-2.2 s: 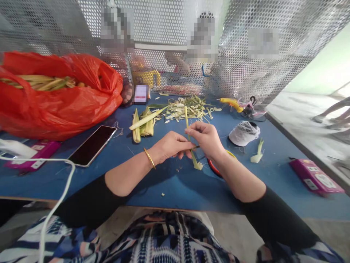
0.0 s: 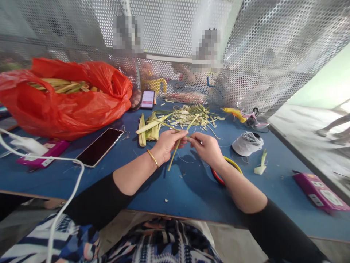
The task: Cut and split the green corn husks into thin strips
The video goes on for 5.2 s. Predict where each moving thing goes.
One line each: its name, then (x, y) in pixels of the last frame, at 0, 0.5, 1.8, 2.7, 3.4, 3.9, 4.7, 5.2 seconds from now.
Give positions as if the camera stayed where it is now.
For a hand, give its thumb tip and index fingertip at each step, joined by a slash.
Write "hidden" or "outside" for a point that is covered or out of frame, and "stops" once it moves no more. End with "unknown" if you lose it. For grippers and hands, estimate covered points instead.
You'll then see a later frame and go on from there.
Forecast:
woven green corn husk strips: (184, 135) (184, 135) (191, 151) (171, 125) (193, 155) (184, 139) (183, 139) (190, 139)
left hand: (188, 132)/(186, 135) (187, 130)/(186, 134) (195, 148)/(193, 155) (171, 121)/(171, 124) (198, 152)/(194, 162) (185, 136)/(187, 141) (189, 137)/(186, 138) (189, 139)/(192, 138)
right hand: (189, 138)/(190, 145) (189, 135)/(191, 148) (193, 134)/(192, 138) (193, 135)/(195, 143) (195, 131)/(195, 135) (191, 139)/(189, 142) (187, 143)/(183, 145) (192, 136)/(192, 140)

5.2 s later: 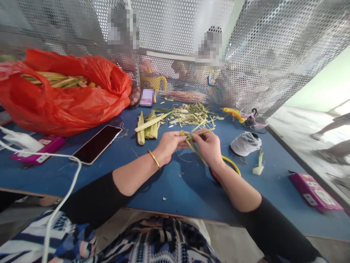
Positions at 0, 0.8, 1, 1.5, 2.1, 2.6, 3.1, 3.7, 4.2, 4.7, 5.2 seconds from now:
woven green corn husk strips: (189, 137) (183, 136) (190, 135) (183, 134) (182, 133) (187, 137) (187, 137) (188, 139) (195, 154) (195, 154) (191, 147)
left hand: (188, 138)/(191, 137) (187, 138)/(188, 135) (191, 140)/(194, 141) (188, 137)/(187, 137) (185, 133)/(184, 133) (188, 140)/(188, 139) (190, 139)/(187, 139) (188, 142)/(189, 143) (194, 158)/(194, 160) (201, 162)/(196, 164) (198, 151)/(195, 155)
right hand: (191, 134)/(191, 139) (189, 137)/(185, 140) (194, 134)/(194, 140) (192, 133)/(191, 136) (187, 133)/(186, 140) (199, 128)/(198, 131) (192, 138)/(193, 143) (192, 139)/(193, 143) (189, 141)/(195, 145) (198, 128)/(202, 135) (197, 128)/(198, 135)

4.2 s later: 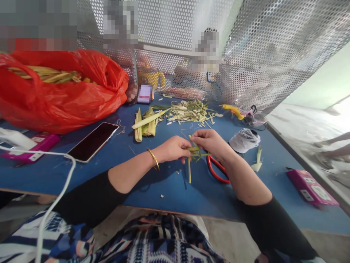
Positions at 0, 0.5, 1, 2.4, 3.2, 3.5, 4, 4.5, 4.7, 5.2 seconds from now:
woven green corn husk strips: (193, 151) (194, 151) (190, 144) (181, 131) (181, 129) (180, 130) (188, 141) (190, 145) (190, 149) (188, 143)
left hand: (193, 155)/(193, 158) (200, 159)/(195, 162) (197, 149)/(194, 152) (190, 128)/(187, 131) (187, 132)/(183, 133) (186, 130)/(180, 131) (191, 137)/(188, 144) (194, 140)/(193, 150) (196, 147)/(195, 155) (193, 140)/(193, 146)
right hand: (188, 138)/(193, 142) (196, 125)/(201, 132) (196, 125)/(196, 132) (179, 147)/(177, 153) (189, 134)/(188, 140) (193, 134)/(194, 142) (188, 129)/(191, 136) (200, 121)/(201, 123) (189, 130)/(191, 138) (199, 125)/(197, 129)

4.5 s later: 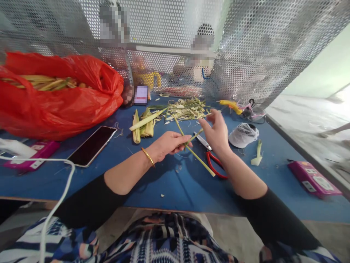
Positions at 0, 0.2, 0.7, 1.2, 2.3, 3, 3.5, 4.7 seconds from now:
woven green corn husk strips: (187, 143) (187, 147) (185, 141) (181, 126) (178, 126) (180, 131) (183, 142) (184, 131)
left hand: (191, 138)/(191, 148) (194, 144)/(193, 152) (190, 138)/(191, 143) (186, 130)/(187, 127) (183, 129)/(181, 128) (183, 123)/(182, 134) (188, 141)/(188, 146) (191, 128)/(185, 136)
right hand: (196, 119)/(197, 120) (186, 128)/(188, 136) (195, 122)/(193, 126) (177, 135)/(178, 144) (188, 128)/(186, 132) (190, 122)/(188, 130) (192, 122)/(195, 126) (188, 130)/(193, 139)

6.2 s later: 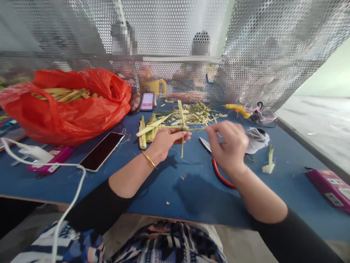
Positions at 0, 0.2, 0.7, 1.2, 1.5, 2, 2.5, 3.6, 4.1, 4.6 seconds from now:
left hand: (191, 132)/(189, 131) (192, 133)/(190, 131) (193, 135)/(190, 133) (190, 136)/(190, 131) (184, 138)/(191, 126) (187, 131)/(187, 129) (192, 137)/(188, 137) (188, 137)/(191, 132) (186, 134)/(186, 132) (186, 132)/(184, 135)
right hand: (205, 127)/(203, 135) (185, 143)/(184, 145) (186, 146)/(188, 155) (186, 147)/(188, 156) (188, 140)/(190, 150) (191, 139)/(195, 149) (190, 134)/(194, 145) (185, 144)/(187, 154) (190, 137)/(193, 142) (189, 137)/(193, 149)

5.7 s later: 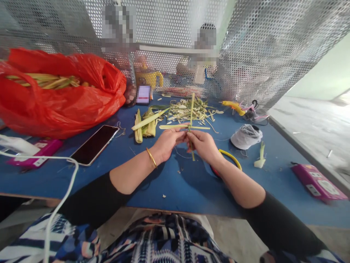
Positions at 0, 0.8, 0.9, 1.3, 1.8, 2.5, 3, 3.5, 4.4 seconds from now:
woven green corn husk strips: (190, 128) (181, 128) (182, 127) (185, 129) (185, 129) (188, 143) (181, 135) (184, 137) (188, 134)
left hand: (186, 132)/(191, 127) (183, 126)/(185, 128) (183, 124)/(186, 126) (182, 128)/(188, 128) (183, 126)/(188, 130) (189, 139)/(190, 148) (182, 130)/(184, 136) (183, 133)/(186, 134) (192, 137)/(191, 136)
right hand: (186, 134)/(187, 143) (193, 124)/(190, 137) (195, 123)/(192, 131) (187, 133)/(185, 138) (191, 130)/(188, 134) (194, 129)/(195, 133) (189, 135)/(189, 144) (187, 135)/(186, 140) (193, 132)/(193, 140)

